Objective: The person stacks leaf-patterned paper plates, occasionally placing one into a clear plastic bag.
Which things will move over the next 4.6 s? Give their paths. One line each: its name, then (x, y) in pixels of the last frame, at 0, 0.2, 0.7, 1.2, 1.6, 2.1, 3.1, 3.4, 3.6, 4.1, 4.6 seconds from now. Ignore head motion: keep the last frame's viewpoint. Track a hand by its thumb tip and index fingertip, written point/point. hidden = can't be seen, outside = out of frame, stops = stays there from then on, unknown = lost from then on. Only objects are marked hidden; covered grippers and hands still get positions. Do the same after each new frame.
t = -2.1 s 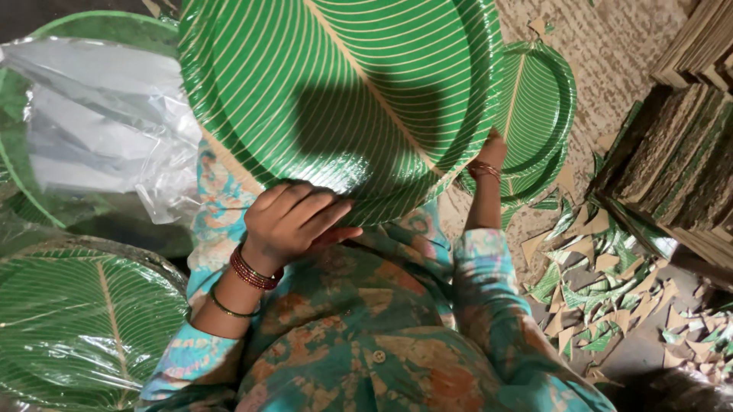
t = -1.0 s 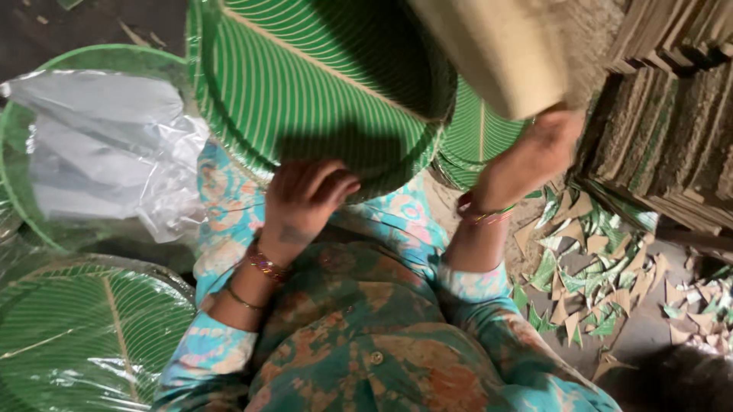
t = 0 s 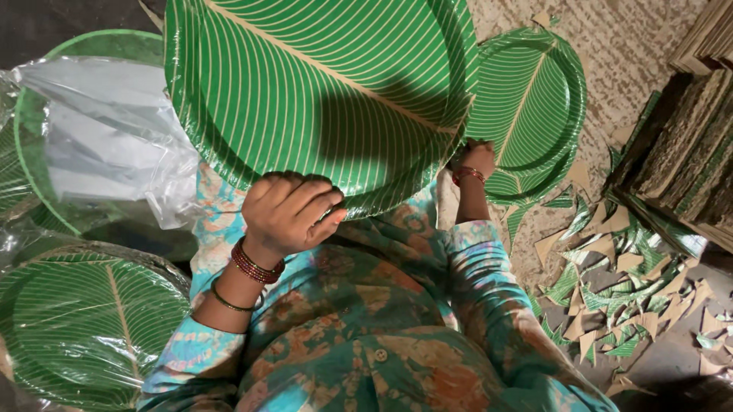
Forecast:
stack of green leaf-patterned paper plates: (321, 71) (325, 68) (317, 77) (312, 77) (310, 74) (307, 76) (302, 88) (276, 90) (276, 92) (287, 104) (294, 101)
green leaf-patterned paper plate: (518, 103) (525, 95) (495, 107) stops
green leaf-patterned paper plate: (321, 69) (320, 67) (240, 129) (16, 275) outside outside hidden outside outside hidden hidden
green leaf-patterned paper plate: hidden hidden hidden hidden hidden hidden hidden (267, 81) (243, 91) hidden hidden
left hand: (346, 204)/(334, 195) (349, 204)/(336, 193) (340, 206)/(335, 191) (344, 216)/(340, 198) (336, 208)/(345, 185) (336, 200)/(335, 189) (345, 200)/(291, 158) (332, 198)/(304, 165) (336, 200)/(327, 179) (316, 204)/(314, 192) (326, 198)/(315, 193)
right hand: (464, 147)/(469, 138) (459, 150)/(469, 140) (517, 105)/(516, 95) (372, 192)/(365, 174) (370, 191)/(362, 178) (369, 201)/(363, 183) (373, 190)/(368, 186) (419, 165)/(415, 169) (407, 164)/(400, 159) (346, 198)/(341, 178) (354, 196)/(341, 177)

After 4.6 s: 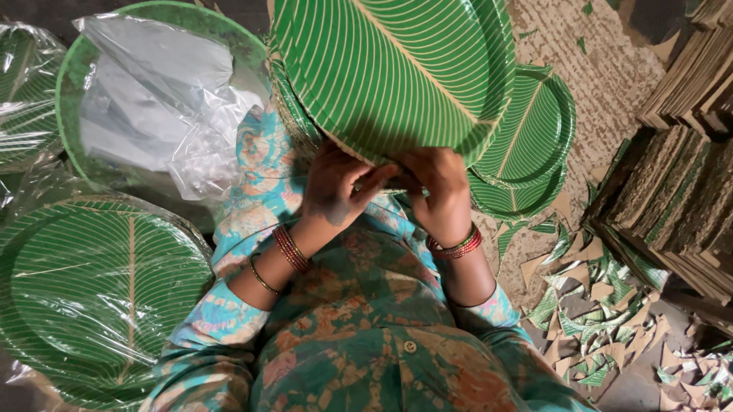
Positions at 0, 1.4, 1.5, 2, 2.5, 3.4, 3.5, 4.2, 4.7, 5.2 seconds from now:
stack of green leaf-patterned paper plates: (380, 80) (402, 67) (401, 68) (384, 68) (385, 70) (394, 66) (396, 65) (400, 67) (390, 67) (386, 69)
green leaf-patterned paper plate: (394, 53) (534, 113) (521, 120) (521, 120) (521, 120) (521, 120) (521, 120) hidden hidden hidden
green leaf-patterned paper plate: hidden (415, 48) (413, 51) (389, 63) (387, 67) (597, 103) (625, 88) (537, 127) (533, 118) (533, 118)
left hand: (391, 170)/(381, 164) (407, 208)/(392, 177) (403, 211)/(391, 178) (392, 191)/(378, 184) (392, 176)/(390, 151) (399, 195)/(387, 171) (400, 197)/(389, 170) (392, 199)/(394, 178) (387, 171)/(390, 169) (395, 162)/(401, 128)
right hand: (408, 176)/(402, 155) (477, 140)/(473, 136) (493, 131)/(489, 134) (428, 163)/(428, 148) (405, 174)/(403, 165) (695, 155)/(674, 147) (675, 162)/(672, 155) (481, 162)/(481, 158) (529, 125)/(528, 115) (411, 173)/(406, 165)

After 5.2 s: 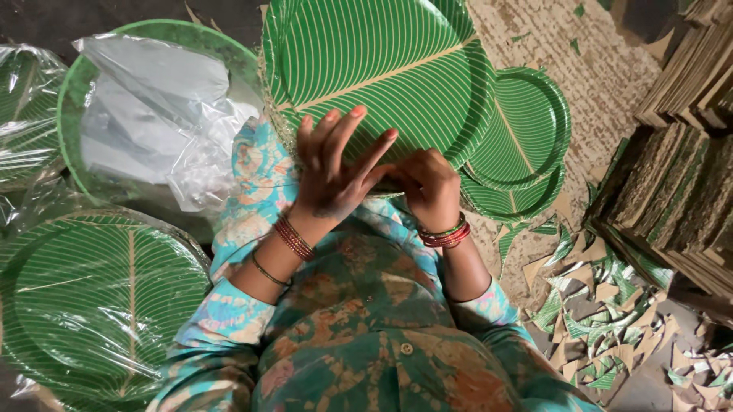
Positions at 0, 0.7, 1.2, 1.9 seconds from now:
stack of green leaf-patterned paper plates: (377, 78) (383, 74) (391, 71) (382, 68)
green leaf-patterned paper plate: (378, 74) (662, 81) (519, 136) (524, 120)
left hand: (389, 165)/(391, 131) (382, 165)/(363, 170) (386, 167)/(363, 166) (377, 178)/(372, 161)
right hand: (405, 175)/(400, 167) (645, 150)/(656, 145) (465, 176)/(476, 170) (513, 127)/(510, 120)

